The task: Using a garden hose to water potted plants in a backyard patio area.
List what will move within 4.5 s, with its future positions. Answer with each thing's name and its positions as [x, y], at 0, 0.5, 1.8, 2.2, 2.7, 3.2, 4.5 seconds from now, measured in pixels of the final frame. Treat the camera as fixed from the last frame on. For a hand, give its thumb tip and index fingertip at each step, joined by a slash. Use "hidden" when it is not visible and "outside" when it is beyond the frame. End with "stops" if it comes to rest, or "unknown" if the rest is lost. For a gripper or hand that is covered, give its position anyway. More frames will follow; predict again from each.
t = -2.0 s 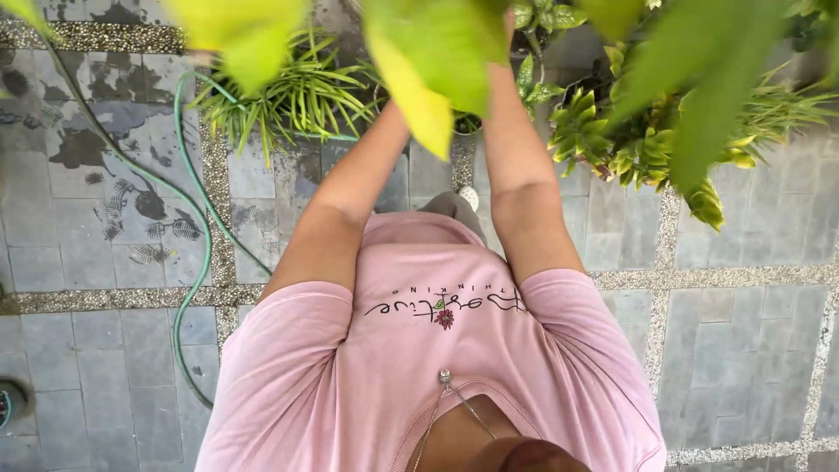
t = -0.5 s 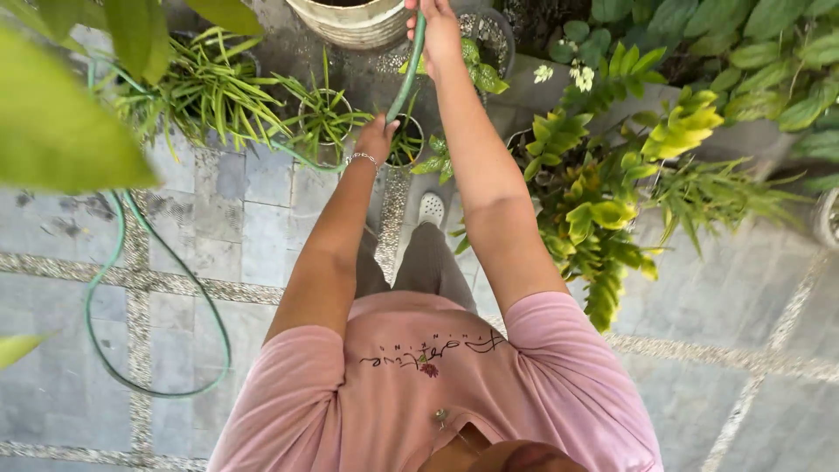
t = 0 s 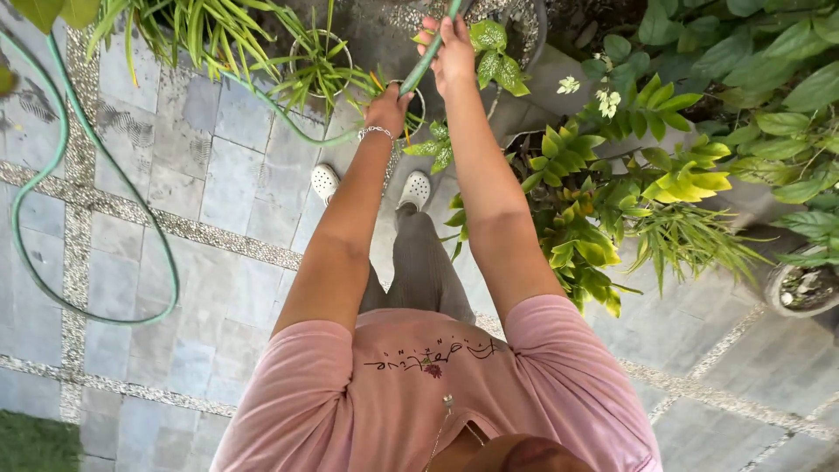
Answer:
green garden hose: [416, 73] [398, 112] [407, 218] [430, 222] [449, 218] [447, 228] [439, 235]
left hand: [412, 97]/[399, 95] [362, 150]/[345, 146] [380, 275]/[370, 281] [413, 293]/[405, 283] [438, 267]/[432, 286] [433, 263]/[435, 276] [425, 279]/[419, 282]
right hand: [446, 21]/[444, 7] [461, 17]/[453, 6] [434, 116]/[459, 88] [458, 108]/[474, 84] [465, 161]/[484, 136] [457, 174]/[473, 152] [448, 173]/[452, 160]

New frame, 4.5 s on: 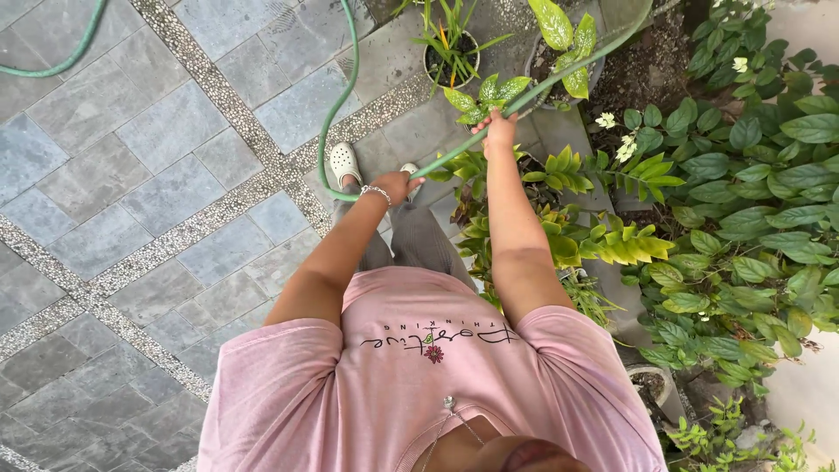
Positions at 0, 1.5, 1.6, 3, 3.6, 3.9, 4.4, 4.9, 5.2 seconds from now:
green garden hose: [454, 153] [421, 163] [424, 154] [479, 122] [483, 130] [480, 130] [472, 108] [485, 99] [480, 100]
left hand: [423, 179]/[407, 185] [377, 192]/[371, 188] [379, 187]/[374, 182] [461, 155]/[454, 148] [453, 149]/[450, 141] [443, 147]/[442, 141] [418, 137]/[416, 132] [426, 138]/[423, 130] [426, 140]/[426, 130]
right hand: [496, 107]/[503, 101] [476, 120]/[477, 120] [484, 109]/[485, 110] [514, 72]/[514, 64] [545, 88]/[542, 87] [548, 101]/[545, 100] [566, 54]/[554, 58] [583, 44]/[582, 36] [566, 47]/[562, 41]

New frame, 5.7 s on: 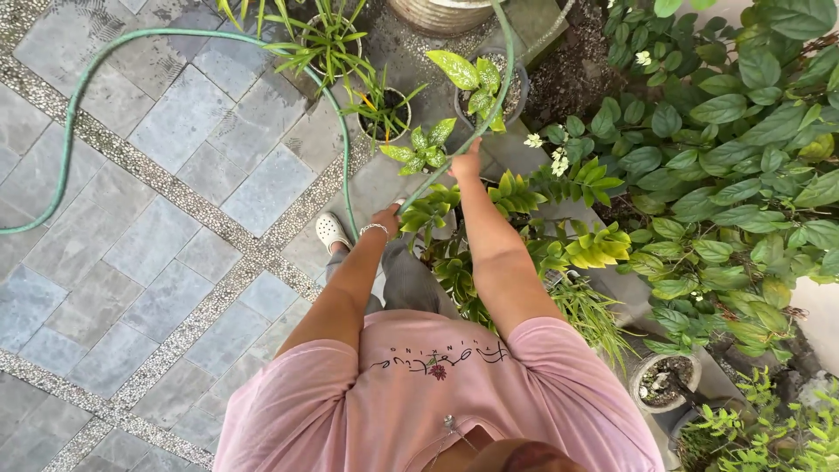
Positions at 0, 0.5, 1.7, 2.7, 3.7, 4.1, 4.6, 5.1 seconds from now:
green garden hose: [431, 178] [435, 184] [414, 176] [448, 206] stops
left hand: [400, 217]/[401, 204] [413, 212]/[412, 202] [408, 193]/[404, 179] [383, 192]/[383, 182] [284, 186]/[288, 168] [151, 185]/[155, 163] outside outside
right hand: [461, 154]/[483, 133] [464, 138]/[492, 118] [421, 160]/[455, 138] [438, 157]/[446, 145] [350, 186]/[352, 170] [240, 156]/[243, 138] [79, 67]/[80, 47] outside

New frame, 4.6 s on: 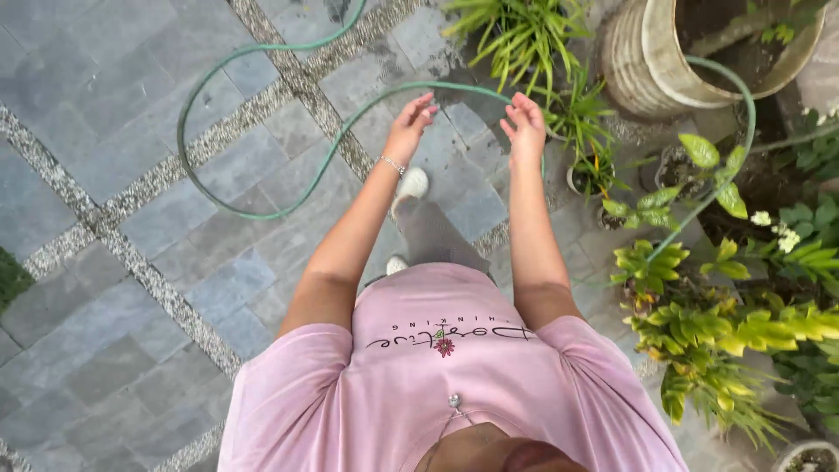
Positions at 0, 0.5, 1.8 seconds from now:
left hand: [427, 111]/[430, 95] outside outside
right hand: [514, 108]/[516, 94] outside outside

